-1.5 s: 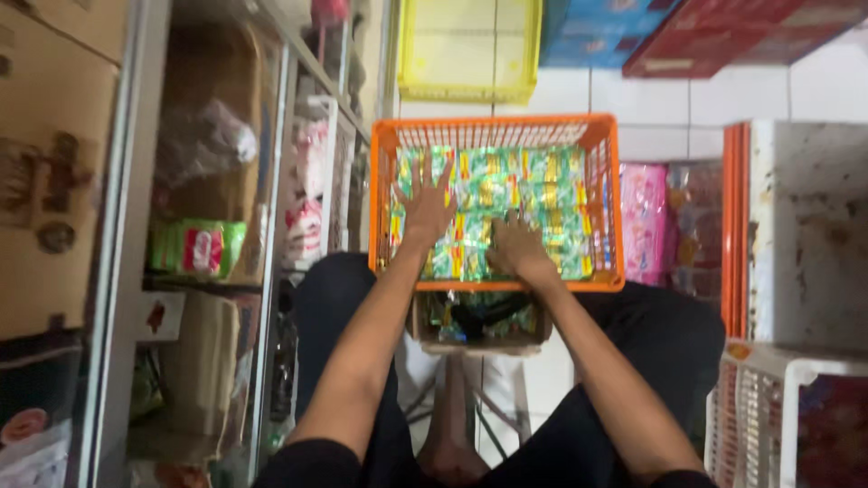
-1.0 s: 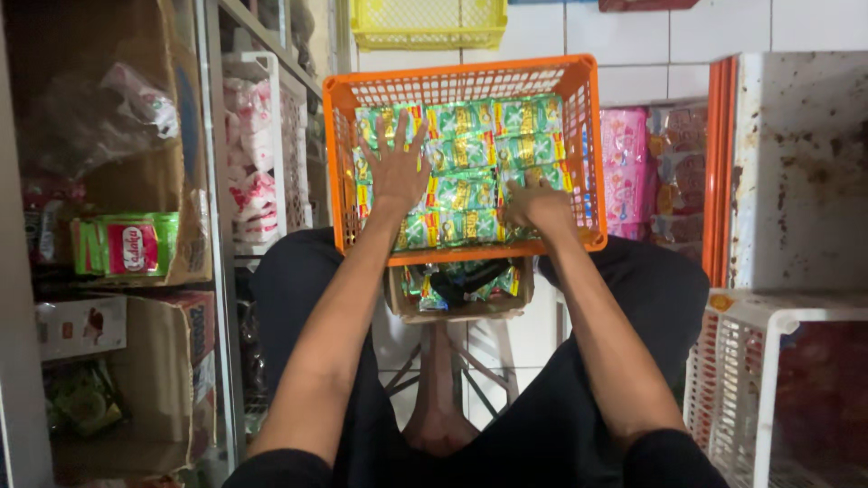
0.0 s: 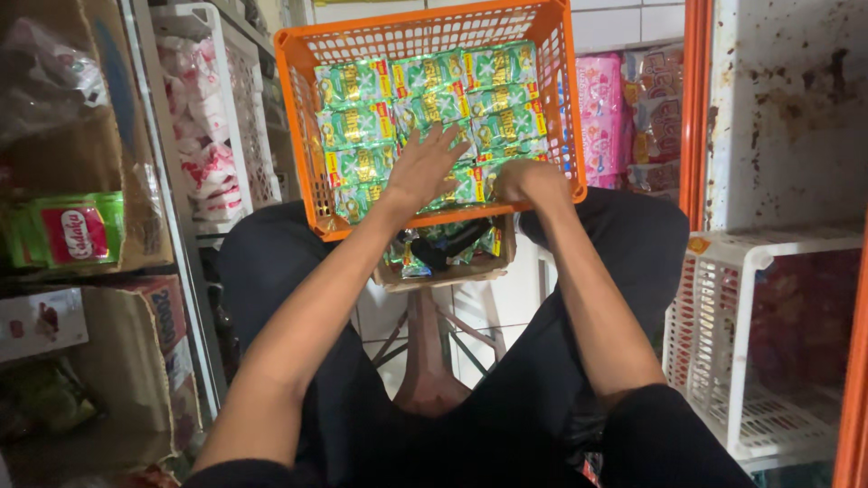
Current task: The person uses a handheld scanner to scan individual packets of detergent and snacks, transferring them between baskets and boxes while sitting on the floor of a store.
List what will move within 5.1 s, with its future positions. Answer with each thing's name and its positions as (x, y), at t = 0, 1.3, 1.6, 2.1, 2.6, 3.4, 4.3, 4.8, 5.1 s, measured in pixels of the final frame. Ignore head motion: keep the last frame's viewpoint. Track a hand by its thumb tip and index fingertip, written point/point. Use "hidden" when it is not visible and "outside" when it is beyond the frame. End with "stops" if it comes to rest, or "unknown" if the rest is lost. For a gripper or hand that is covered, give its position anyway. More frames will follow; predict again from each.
black handheld barcode scanner: (445, 245) (445, 245) (445, 245) (432, 244) (517, 259) (456, 312) (486, 92) (494, 75) (511, 73)
green detergent packet: hidden hidden hidden hidden (405, 240) (376, 257) (441, 110) (442, 137) (442, 137)
left hand: (454, 186)/(465, 143) (408, 304)/(405, 294) (401, 273)/(399, 263) (411, 269)/(416, 260) (383, 251)/(374, 215) (329, 209)/(385, 225) (433, 124)/(439, 72) (427, 169)/(464, 127) (448, 166)/(467, 130)
right hand: (504, 185)/(512, 183) (447, 303)/(448, 295) (445, 271)/(431, 237) (454, 248)/(444, 233) (488, 307)/(500, 299) (439, 346)/(442, 343) (483, 111)/(494, 98) (495, 113)/(512, 86) (497, 107)/(510, 91)

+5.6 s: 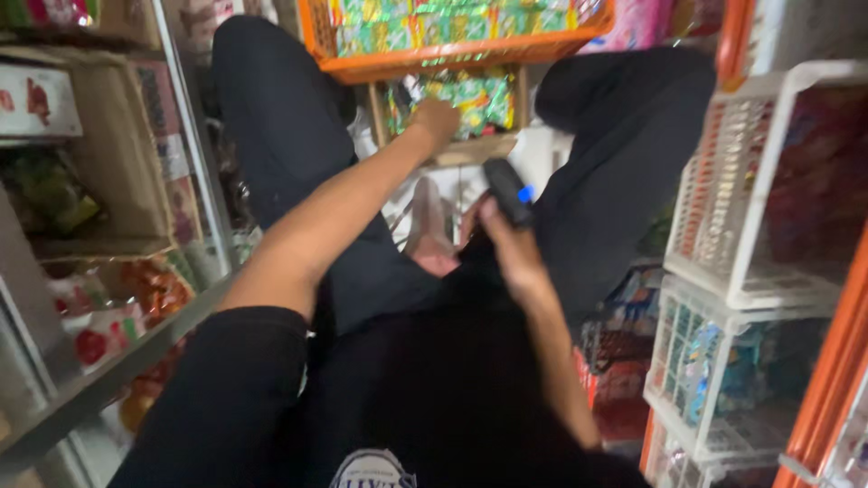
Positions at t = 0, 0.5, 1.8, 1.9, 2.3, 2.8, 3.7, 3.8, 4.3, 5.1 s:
black handheld barcode scanner: (506, 194) (515, 182) (506, 185) (507, 187) (509, 186) (503, 178) (669, 17) outside outside outside
green detergent packet: hidden hidden (498, 45) (497, 49) (502, 48) (478, 29) (533, 62) (533, 53) outside outside
left hand: (442, 135)/(447, 122) (425, 123)/(429, 122) (493, 54)/(496, 33) (491, 55)/(497, 32) (498, 56)/(488, 13) (483, 39)/(491, 14) (517, 77)/(541, 65) (541, 23)/outside outside (551, 2)/outside
right hand: (484, 203)/(474, 204) (499, 179)/(491, 183) (480, 190)/(485, 202) (480, 190)/(486, 203) (484, 196)/(490, 206) (482, 191)/(487, 201) (624, 33)/(614, 28) (616, 8)/outside outside outside

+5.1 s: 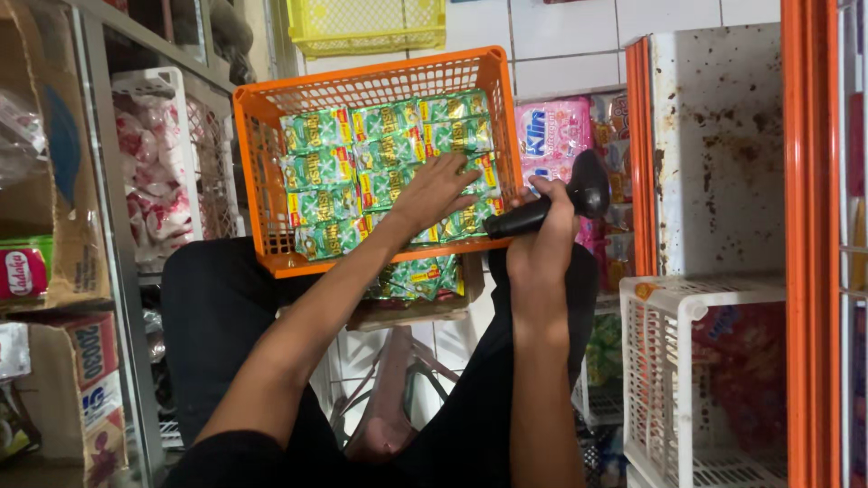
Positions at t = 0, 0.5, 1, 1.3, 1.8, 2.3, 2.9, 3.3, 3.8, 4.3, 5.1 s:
black handheld barcode scanner: (572, 195) (572, 191) (463, 389) (445, 403) (439, 398) (434, 420) (416, 426) (415, 426) (421, 424) (428, 341) (409, 206)
green detergent packet: hidden hidden hidden hidden (403, 284) (406, 292) (354, 342) (367, 343) (378, 333) (400, 272) (380, 140)
left hand: (473, 204)/(478, 171) (446, 215)/(457, 179) (393, 322)/(385, 305) (377, 301)/(347, 290) (387, 308)/(393, 293) (377, 313)/(387, 277) (363, 365)/(365, 369) (376, 353)/(369, 374) (390, 350)/(392, 355) (395, 292)/(424, 285) (374, 172)/(394, 137)
right hand: (549, 181)/(543, 180) (555, 180)/(549, 180) (437, 408)/(440, 401) (426, 399)/(429, 412) (419, 401)/(422, 406) (406, 424)/(415, 434) (387, 436)/(397, 449) (384, 440)/(393, 428) (390, 438)/(406, 408) (406, 365)/(422, 326) (392, 225)/(402, 195)

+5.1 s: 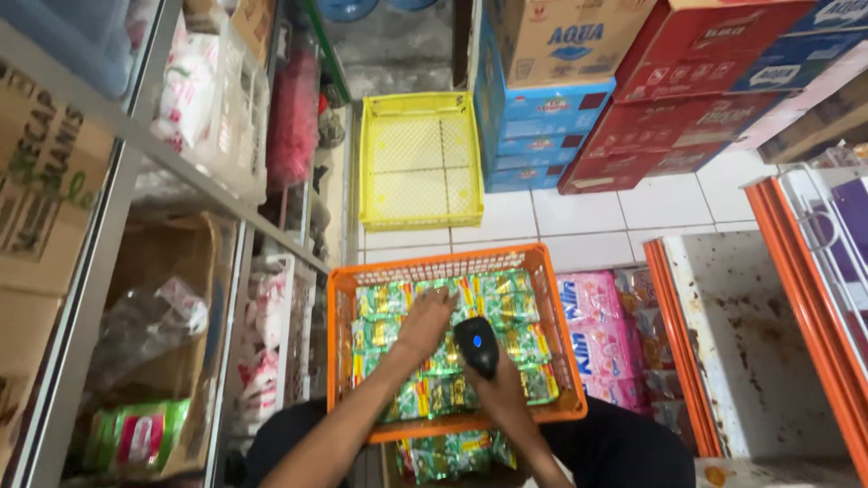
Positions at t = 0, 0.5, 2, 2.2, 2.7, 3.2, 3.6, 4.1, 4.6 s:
black handheld barcode scanner: (476, 347) (456, 351) outside outside outside outside outside outside outside
green detergent packet: hidden hidden hidden hidden (471, 465) outside (442, 434) (441, 458) outside
left hand: (439, 319)/(456, 292) (450, 325)/(468, 289) outside/(478, 460) (443, 482)/(480, 457) (453, 476)/(475, 462) outside/(492, 479) (429, 435)/(406, 402) (437, 448)/(435, 417) (493, 487)/outside
right hand: (462, 363)/(470, 337) (443, 371)/(451, 348) outside outside outside outside outside outside outside

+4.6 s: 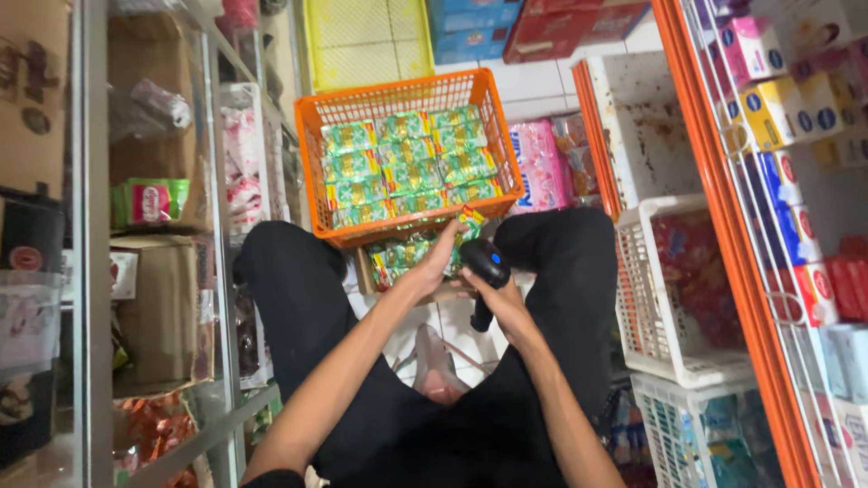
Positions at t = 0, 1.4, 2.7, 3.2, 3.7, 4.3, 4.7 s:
black handheld barcode scanner: (484, 268) (565, 100) (484, 273) (489, 274) (508, 288) (481, 328) (479, 323)
green detergent packet: (462, 236) (449, 102) hidden hidden hidden hidden hidden
green detergent packet: hidden hidden hidden (452, 253) (456, 271) (426, 244) (437, 247)
left hand: (463, 224)/(478, 237) (459, 113)/(458, 96) (446, 256)/(424, 241) (458, 283)/(455, 269) (447, 282)/(444, 257) (432, 253)/(410, 224) (443, 250)/(437, 229)
right hand: (468, 272)/(470, 260) (541, 94)/(550, 92) (468, 273)/(471, 277) (471, 265)/(472, 265) (483, 298)/(495, 288) (463, 344)/(464, 339) (463, 342)/(463, 335)

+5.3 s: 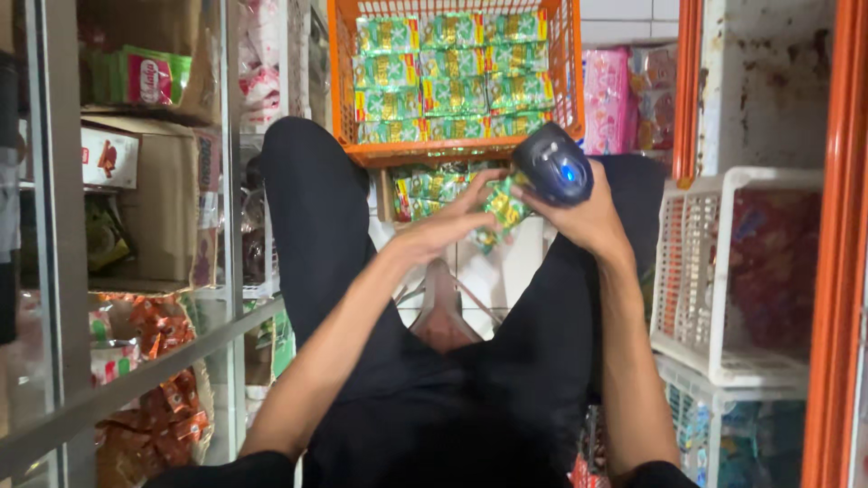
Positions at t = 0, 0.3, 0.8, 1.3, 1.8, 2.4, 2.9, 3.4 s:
black handheld barcode scanner: (552, 165) (573, 98) (577, 73) (569, 67) (477, 265) (498, 248) (505, 240) (492, 249)
green detergent packet: (499, 210) (479, 110) (453, 60) stops
green detergent packet: hidden hidden hidden hidden hidden hidden (438, 186) (466, 174)
left hand: (500, 235)/(511, 166) (469, 118)/(480, 84) (474, 100)/(474, 72) (513, 105)/(513, 65) (463, 219)/(463, 209) (442, 209)/(431, 186) (427, 204)/(435, 183) (458, 172)/(461, 169)
right hand: (514, 197)/(524, 177) (530, 113)/(538, 111) (547, 86)/(547, 80) (535, 76)/(537, 72) (460, 270)/(459, 275) (480, 248)/(483, 252) (486, 239)/(493, 243) (477, 246)/(478, 264)

